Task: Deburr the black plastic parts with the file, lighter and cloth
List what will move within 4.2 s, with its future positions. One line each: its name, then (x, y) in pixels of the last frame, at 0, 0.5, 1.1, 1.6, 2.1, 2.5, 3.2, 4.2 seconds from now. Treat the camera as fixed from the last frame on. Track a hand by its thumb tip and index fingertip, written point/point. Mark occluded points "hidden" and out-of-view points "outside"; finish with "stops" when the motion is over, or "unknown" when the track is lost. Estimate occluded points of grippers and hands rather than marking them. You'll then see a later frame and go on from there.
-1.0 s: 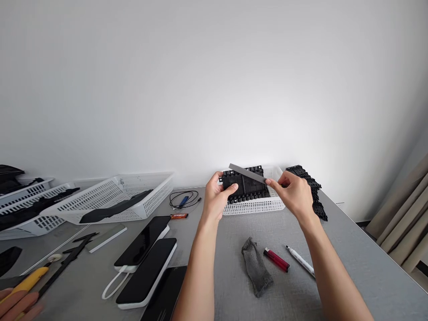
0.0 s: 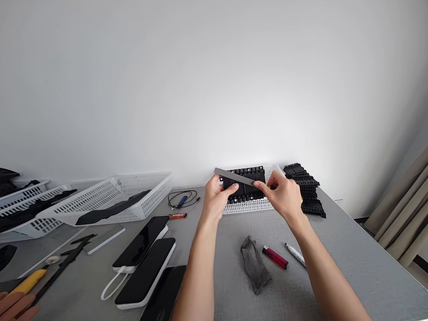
black rectangular plastic part: (243, 182) (242, 181) (241, 181) (246, 185) (249, 189) (246, 189) (241, 177) (243, 188)
metal file with yellow and black handle: (254, 184) (260, 180) (262, 179) (275, 173) (284, 172) (277, 173) (274, 177) (250, 185)
left hand: (241, 184)/(231, 174) (239, 184)/(227, 177) (239, 184)/(226, 176) (243, 186)/(232, 178) (246, 188)/(237, 178) (244, 180)/(238, 175) (228, 173)/(225, 169) (242, 185)/(233, 177)
right hand: (255, 180)/(271, 189) (263, 176)/(279, 187) (263, 176)/(280, 187) (267, 173)/(275, 178) (266, 176)/(273, 181) (259, 180)/(268, 187) (257, 182)/(266, 187) (250, 185)/(262, 203)

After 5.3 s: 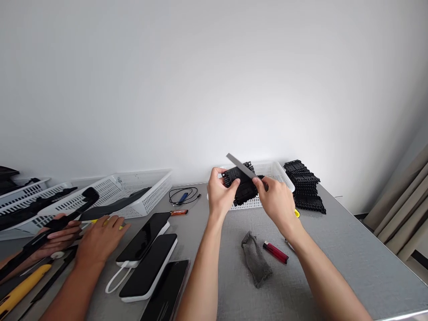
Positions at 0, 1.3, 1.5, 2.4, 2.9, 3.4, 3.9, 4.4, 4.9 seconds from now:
metal file with yellow and black handle: (257, 179) (262, 176) (260, 178) (273, 176) (273, 171) (255, 182) (257, 182) (257, 182) (261, 179)
right hand: (254, 180)/(260, 194) (259, 177)/(266, 191) (259, 177)/(265, 190) (259, 179)/(263, 185) (273, 167)/(276, 184) (252, 178)/(270, 190) (253, 177)/(272, 189) (254, 177)/(274, 189) (258, 175)/(277, 188)

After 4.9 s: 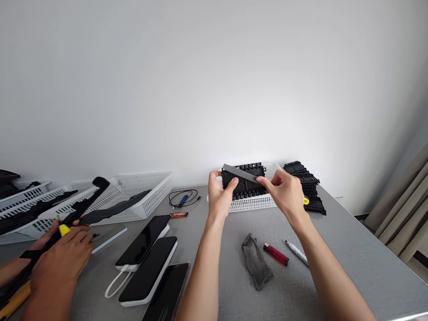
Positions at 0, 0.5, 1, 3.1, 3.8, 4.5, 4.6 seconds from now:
black rectangular plastic part: (243, 180) (241, 179) (240, 180) (255, 187) (251, 186) (249, 189) (248, 189)
metal file with yellow and black handle: (261, 181) (267, 177) (271, 174) (286, 173) (280, 176) (269, 174) (265, 176)
left hand: (240, 178)/(223, 174) (238, 178)/(222, 174) (237, 178)/(221, 175) (237, 175)/(241, 172) (249, 185)/(246, 180) (247, 183)/(240, 177) (246, 182)/(239, 177)
right hand: (258, 177)/(277, 189) (265, 173)/(283, 186) (269, 171)/(286, 185) (270, 171)/(276, 180) (265, 176)/(272, 185) (266, 174)/(268, 189) (264, 175)/(267, 193)

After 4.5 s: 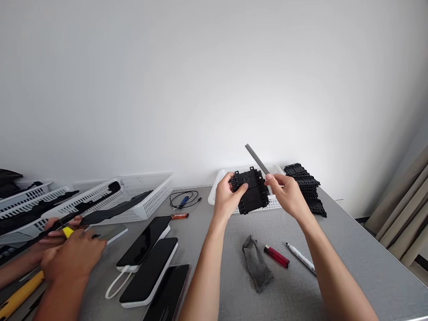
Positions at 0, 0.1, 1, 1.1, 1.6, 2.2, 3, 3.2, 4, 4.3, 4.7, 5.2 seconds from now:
black rectangular plastic part: (249, 190) (249, 190) (246, 190) (246, 189) (246, 189) (244, 186) (243, 186) (242, 185) (247, 182) (257, 173) (252, 177) (243, 170)
metal file with yellow and black handle: (270, 176) (265, 177) (264, 183) (262, 182) (265, 182) (262, 182) (259, 185) (268, 180) (276, 187) (289, 174) (279, 176) (268, 182)
left hand: (248, 184)/(241, 178) (247, 183)/(240, 179) (245, 183)/(238, 178) (245, 183)/(238, 179) (243, 183)/(237, 179) (242, 182)/(236, 179) (241, 181)/(234, 178) (241, 181)/(233, 177) (237, 179)/(227, 176) (230, 169)/(235, 164) (244, 177)/(237, 172) (235, 177)/(227, 164)
right hand: (267, 175)/(268, 191) (265, 177)/(267, 194) (260, 181)/(266, 194) (259, 181)/(264, 195) (261, 180)/(266, 193) (260, 180)/(266, 196) (256, 184)/(264, 199) (265, 178)/(272, 194) (261, 180)/(261, 174) (272, 172)/(275, 161) (270, 173)/(269, 168) (263, 180)/(281, 194)

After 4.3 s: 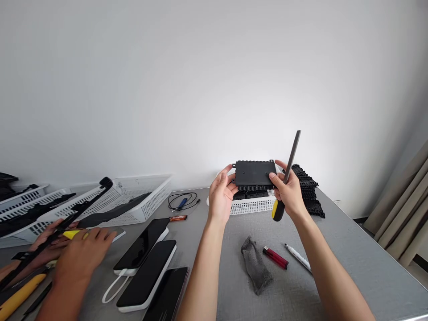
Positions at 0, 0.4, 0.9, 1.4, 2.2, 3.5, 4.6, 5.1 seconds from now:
black rectangular plastic part: (255, 175) (250, 179) (242, 172) (246, 172) (246, 176) (239, 179) (248, 184) (246, 188)
metal file with yellow and black handle: (287, 176) (277, 178) (267, 184) (264, 189) (268, 188) (279, 179) (269, 189) (272, 184)
left hand: (228, 171)/(233, 166) (243, 179)/(236, 174) (234, 179)/(225, 166) (236, 182)/(227, 165) (234, 183)/(226, 165) (234, 177)/(225, 172) (256, 194)/(238, 166) (244, 191)/(233, 182)
right hand: (270, 174)/(273, 162) (268, 175)/(267, 169) (261, 181)/(279, 196) (257, 183)/(278, 196) (260, 183)/(279, 196) (273, 175)/(288, 191) (258, 195)/(251, 187) (269, 176)/(270, 192)

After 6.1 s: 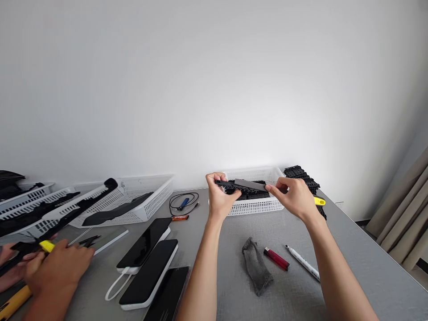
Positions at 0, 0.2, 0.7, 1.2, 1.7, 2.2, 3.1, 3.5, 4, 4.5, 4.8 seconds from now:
black rectangular plastic part: (241, 187) (242, 188) (241, 188) (242, 189) (243, 188) (246, 190) (253, 178) (243, 183) (245, 186) stops
metal file with yellow and black handle: (276, 191) (270, 191) (271, 190) (271, 191) (271, 186) (276, 187) (289, 179) (281, 179) (275, 191) (279, 191) (280, 190)
left hand: (236, 191)/(219, 182) (238, 192)/(221, 183) (238, 192)/(220, 183) (236, 192)/(219, 183) (242, 195)/(227, 184) (243, 195)/(229, 185) (252, 195)/(240, 167) (242, 185)/(233, 174) (239, 186)/(236, 181) (236, 188)/(236, 185) (237, 189)/(236, 185)
right hand: (265, 184)/(279, 197) (261, 186)/(275, 198) (263, 184)/(277, 196) (262, 187)/(278, 196) (255, 192)/(268, 195) (259, 189)/(269, 195) (268, 177)/(273, 166) (263, 180)/(268, 174) (262, 182)/(285, 197) (262, 184)/(287, 196) (263, 184)/(288, 196)

